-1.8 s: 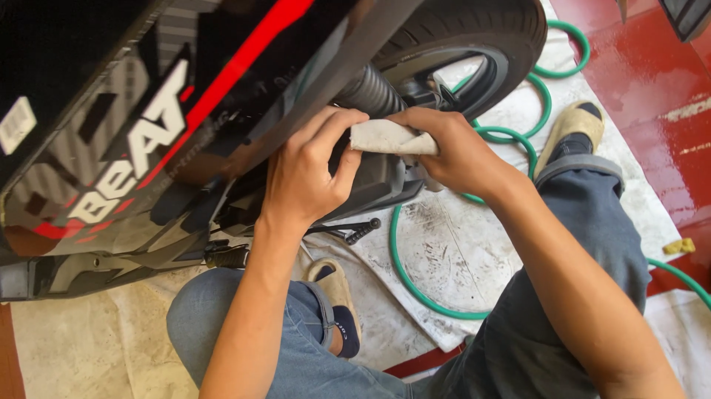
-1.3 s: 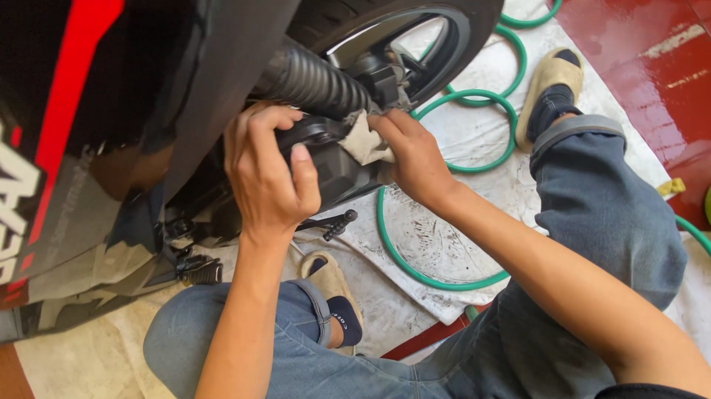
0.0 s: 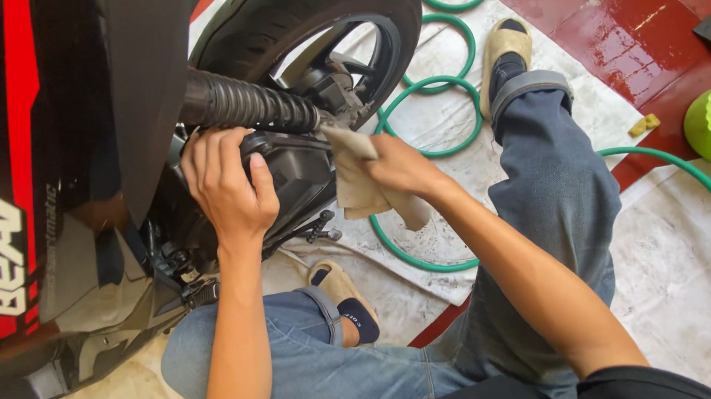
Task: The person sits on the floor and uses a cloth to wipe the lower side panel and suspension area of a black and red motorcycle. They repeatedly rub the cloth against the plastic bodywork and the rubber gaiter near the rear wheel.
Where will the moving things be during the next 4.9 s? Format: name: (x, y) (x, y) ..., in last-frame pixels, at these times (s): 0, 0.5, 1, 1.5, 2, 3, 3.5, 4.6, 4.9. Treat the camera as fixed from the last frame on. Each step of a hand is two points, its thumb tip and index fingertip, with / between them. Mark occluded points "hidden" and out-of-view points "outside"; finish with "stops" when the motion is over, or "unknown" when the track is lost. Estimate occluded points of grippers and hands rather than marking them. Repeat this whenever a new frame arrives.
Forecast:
beige wiping cloth: (364, 177) (314, 112) (353, 162) (308, 107) (343, 115) (362, 163) (245, 116) (373, 96) (322, 100)
left hand: (257, 155)/(250, 133) (259, 159)/(251, 136) (260, 160)/(250, 136) (261, 158)/(250, 134) (253, 162)/(245, 139) (241, 132)/(200, 99) (218, 131)/(220, 97) (236, 138)/(218, 104) (257, 136)/(236, 117)
right hand: (364, 164)/(358, 161) (336, 129)/(303, 105) (353, 155)/(350, 151) (316, 120)/(287, 93) (335, 102)/(334, 106) (347, 147)/(362, 140) (221, 155)/(198, 95) (369, 78)/(375, 70) (312, 113)/(308, 102)

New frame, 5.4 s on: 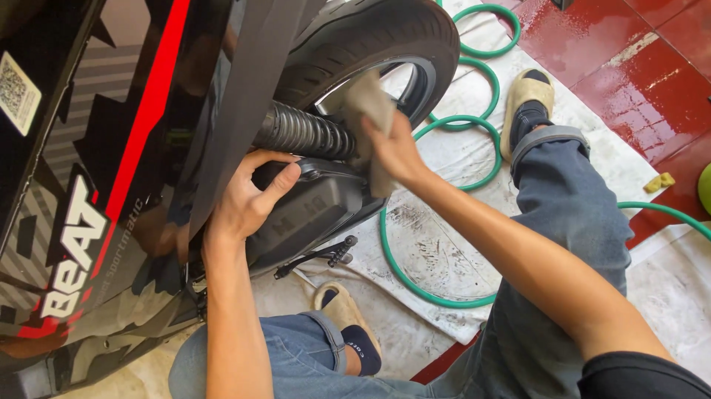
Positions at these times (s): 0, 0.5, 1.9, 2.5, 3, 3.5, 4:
beige wiping cloth: (370, 116) (375, 154) (282, 163) (293, 151) (294, 183) (300, 167) (298, 165)
left hand: (304, 167)/(297, 159) (284, 174)/(292, 160) (280, 171)/(262, 151) (268, 166)/(275, 168) (231, 184)/(255, 171) (262, 175)/(273, 170) (267, 174)/(264, 174)
right hand: (363, 120)/(361, 106) (377, 154)/(373, 132) (292, 145)/(295, 177) (319, 152)/(306, 144) (327, 158)/(288, 154) (334, 165)/(309, 157) (322, 174)/(308, 168)

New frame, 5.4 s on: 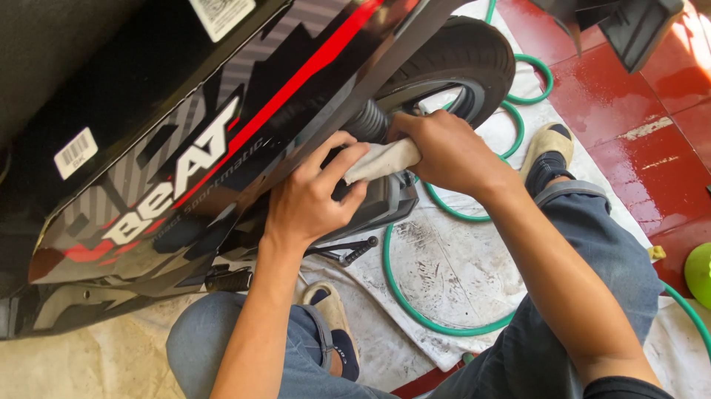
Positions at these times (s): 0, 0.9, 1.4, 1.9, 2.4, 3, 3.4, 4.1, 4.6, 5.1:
beige wiping cloth: (382, 161) (384, 148) (393, 151) (401, 141) (390, 139) (386, 144) (385, 150) (441, 152) (444, 101) (432, 147)
left hand: (360, 170)/(369, 147) (345, 147)/(332, 140) (360, 161)/(358, 147) (359, 132)/(356, 131) (351, 140)/(348, 128) (334, 145)/(348, 134) (350, 147)/(356, 141) (350, 146)/(349, 157) (367, 146)/(373, 146) (364, 150)/(364, 147)
right hand: (410, 163)/(396, 144) (401, 166)/(389, 136) (415, 168)/(392, 130) (411, 157)/(408, 125) (403, 156)/(396, 124) (387, 171)/(388, 154) (400, 167)/(387, 153) (479, 162)/(457, 156) (455, 118)/(447, 115) (459, 154)/(431, 141)

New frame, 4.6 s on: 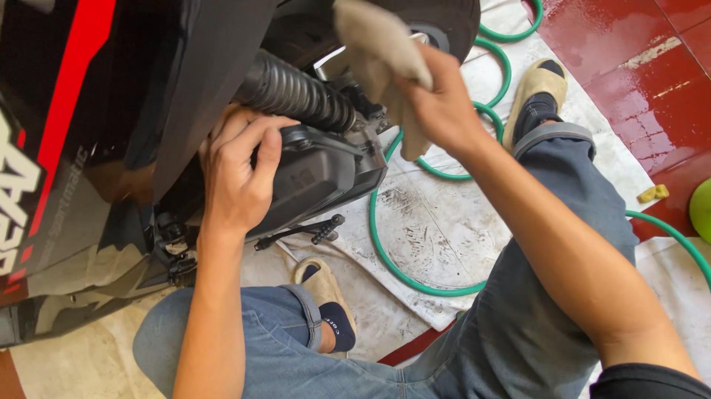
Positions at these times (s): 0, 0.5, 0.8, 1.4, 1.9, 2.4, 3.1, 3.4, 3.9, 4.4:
beige wiping cloth: (384, 61) (385, 115) (394, 106) (350, 124) (329, 118) (332, 121) (324, 134) (320, 132) (325, 131) (327, 137)
left hand: (274, 131)/(297, 126) (281, 133)/(293, 128) (286, 138)/(289, 129) (306, 157)/(279, 111) (280, 130)/(284, 119) (287, 121)/(289, 120) (278, 137)/(281, 134) (263, 131)/(268, 126) (277, 140)/(283, 130) (300, 139)/(295, 119)
right hand: (400, 79)/(390, 76) (415, 119)/(385, 108) (422, 102)/(379, 94) (366, 117)/(327, 97) (337, 135)/(325, 95) (350, 138)/(347, 110) (344, 157)/(342, 138) (326, 143)/(324, 131) (338, 139)/(322, 123) (345, 150)/(318, 127)

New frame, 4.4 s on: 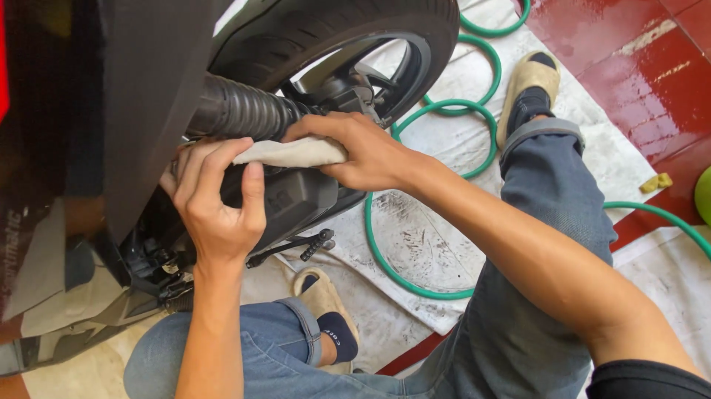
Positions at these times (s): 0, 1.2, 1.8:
left hand: (259, 158)/(253, 138) (253, 165)/(253, 142) (267, 187)/(259, 145)
right hand: (314, 163)/(282, 143) (328, 166)/(321, 155) (340, 160)/(328, 154)

